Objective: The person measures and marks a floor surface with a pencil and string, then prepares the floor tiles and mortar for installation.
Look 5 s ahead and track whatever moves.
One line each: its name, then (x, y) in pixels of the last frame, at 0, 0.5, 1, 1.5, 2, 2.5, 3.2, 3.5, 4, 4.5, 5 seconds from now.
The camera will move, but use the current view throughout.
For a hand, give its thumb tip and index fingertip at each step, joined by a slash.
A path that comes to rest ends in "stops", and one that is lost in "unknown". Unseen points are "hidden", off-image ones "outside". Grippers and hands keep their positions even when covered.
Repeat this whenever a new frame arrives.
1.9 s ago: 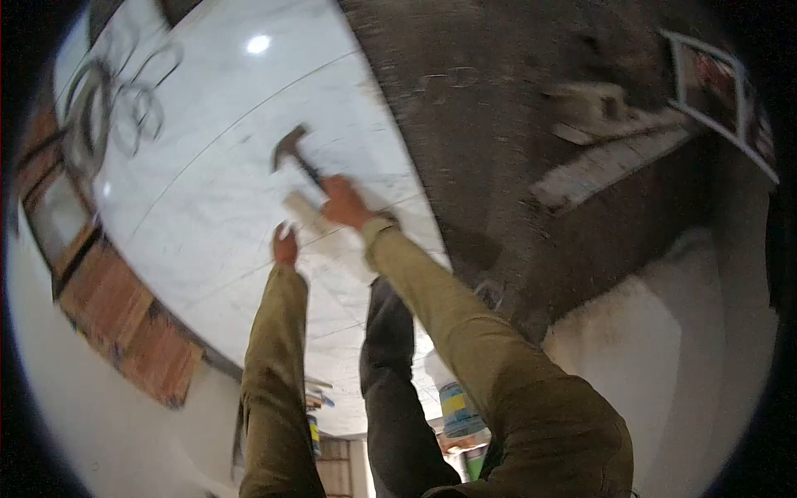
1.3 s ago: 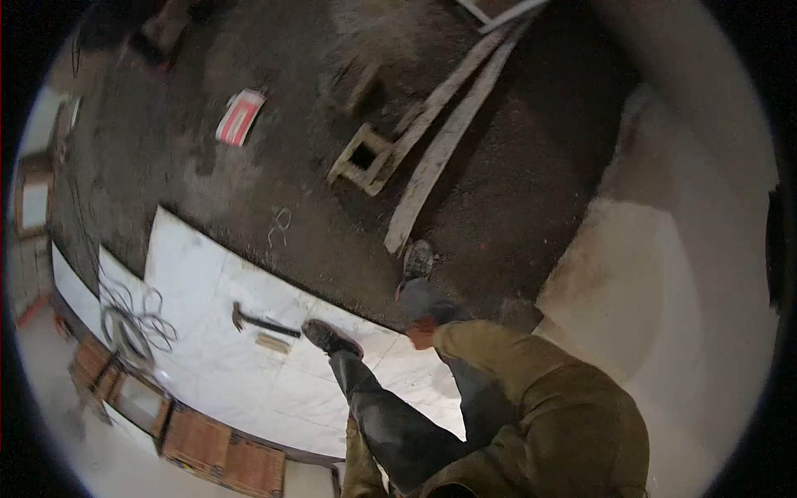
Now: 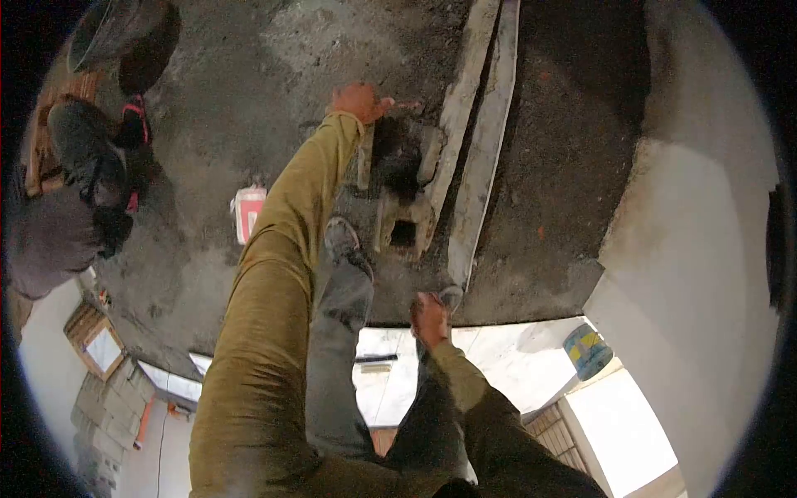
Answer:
hollow concrete half block: (357, 156) (347, 163) (334, 160) (334, 164) (318, 186) (385, 272) (607, 242) stops
broken hollow concrete block: (403, 227) (403, 227) (406, 223) (433, 259) (494, 365) (504, 365) (522, 369) (512, 359) (562, 282) (590, 264) (590, 264)
left hand: (381, 104)/(369, 96) (361, 143)/(355, 127) (363, 177)/(341, 136) (349, 185)/(333, 148) (320, 214)/(305, 179) (400, 301)/(392, 249) (606, 262)/(615, 252) (600, 275)/(608, 270) (472, 356)/(460, 347) (435, 410)/(421, 399) (380, 387)/(370, 371)
right hand: (414, 304)/(418, 294) (384, 242)/(391, 238) (384, 229)/(389, 234) (424, 302)/(441, 283) (494, 381)/(499, 379) (510, 379)/(511, 378) (529, 381)/(532, 376) (521, 369)/(523, 368) (583, 301)/(584, 301) (543, 314)/(542, 307) (481, 396)/(491, 376)

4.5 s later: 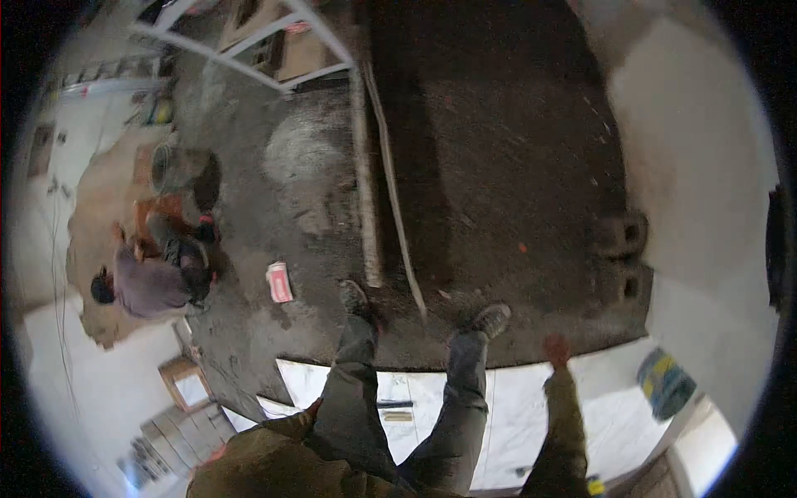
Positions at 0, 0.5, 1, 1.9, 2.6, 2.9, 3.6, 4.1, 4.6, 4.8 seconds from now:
left hand: (332, 409)/(335, 403) (291, 374)/(299, 369) (259, 376)/(277, 371) (187, 308)/(190, 304) (148, 232)/(152, 233) (145, 174)/(144, 177) (135, 84)/(139, 86) (156, 22)/(160, 23) outside unknown
right hand: (541, 342)/(543, 335) (393, 415)/(418, 400) (334, 418)/(345, 389) (180, 326)/(188, 319) (140, 130)/(146, 125) (151, 103)/(159, 98) outside unknown

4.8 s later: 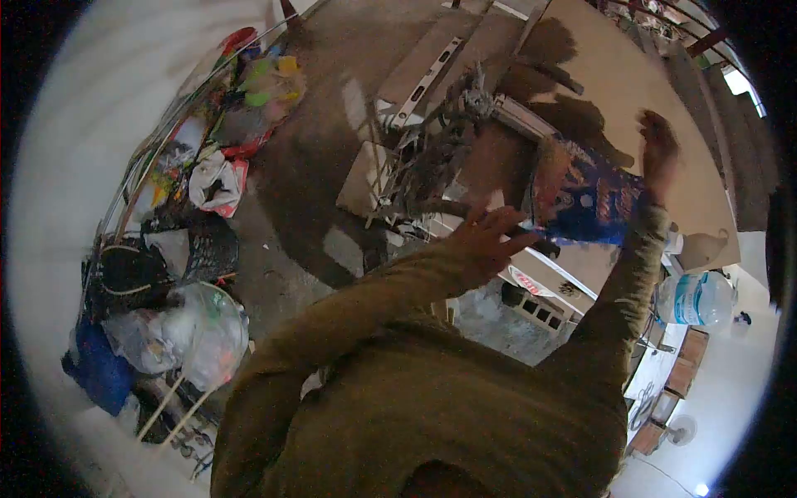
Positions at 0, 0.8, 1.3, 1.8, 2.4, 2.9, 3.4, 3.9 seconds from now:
metal hand truck wrapped with rope: (433, 147) (407, 115) (333, 80) (288, 85) (268, 159) (255, 162) (266, 215) (291, 236)
left hand: (512, 257)/(536, 238) (409, 165)/(426, 168) (242, 87)/(243, 67) (155, 81)/(165, 69) (175, 150)/(177, 144) (131, 174)/(147, 172) (155, 258)/(153, 255) (206, 314)/(205, 318)
right hand: (643, 126)/(643, 114) (519, 49)/(524, 42) (425, 3)/(445, 5) (393, 68)/(390, 52) (275, 186)/(301, 160) (270, 200)/(295, 175) (279, 293)/(307, 282) (307, 309)/(321, 307)

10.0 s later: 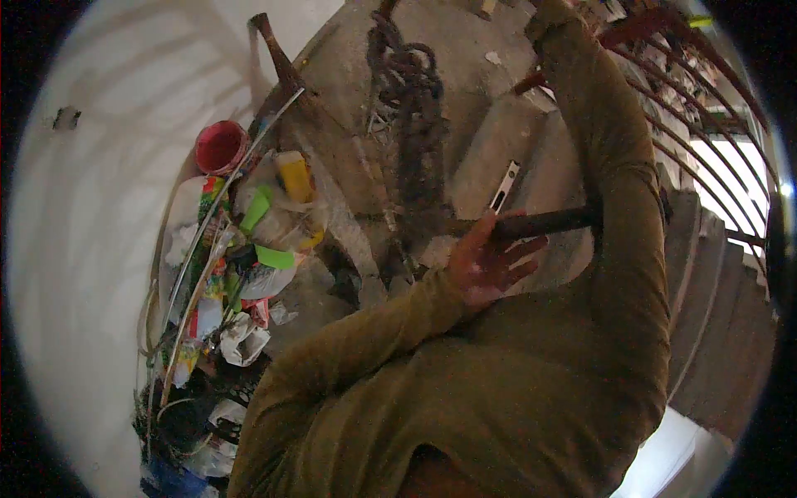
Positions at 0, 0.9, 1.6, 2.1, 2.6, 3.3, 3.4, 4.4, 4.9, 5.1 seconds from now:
metal hand truck wrapped with rope: hidden (499, 129) (535, 152) (518, 170) (469, 170) (371, 183) (366, 195) (318, 160) (369, 84) (389, 48)

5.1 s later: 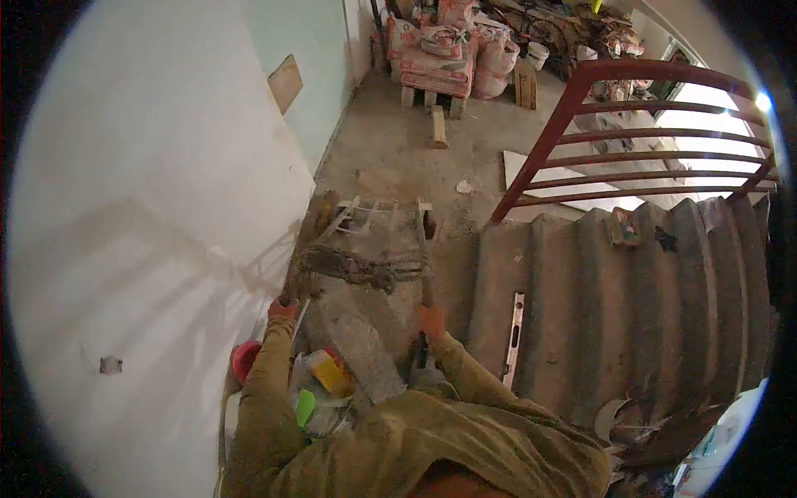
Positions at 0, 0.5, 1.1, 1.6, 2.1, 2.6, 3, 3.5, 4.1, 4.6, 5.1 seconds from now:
metal hand truck wrapped with rope: (366, 265) (388, 175) (380, 80) (383, 34) (373, 17) (373, 15) (381, 18) (380, 19) (389, 23) (383, 30) (384, 33)
left hand: (297, 301)/(279, 300) (326, 220)/(321, 229) (335, 107)/(326, 113) (349, 48)/(344, 54) (347, 18)/(344, 23) (340, 18)/(341, 21) (336, 23)/(335, 27) (343, 27)/(342, 33) (342, 31)/(341, 39) (356, 40)/(354, 44) (374, 41)/(370, 47)
right hand: (418, 304)/(422, 307) (439, 199)/(441, 204) (423, 83)/(421, 86) (424, 35)/(427, 41) (414, 14)/(413, 16) (405, 16)/(407, 16) (408, 19)/(408, 20) (418, 20)/(415, 21) (421, 22)/(418, 22) (428, 26)/(423, 26) (428, 22)/(426, 18)

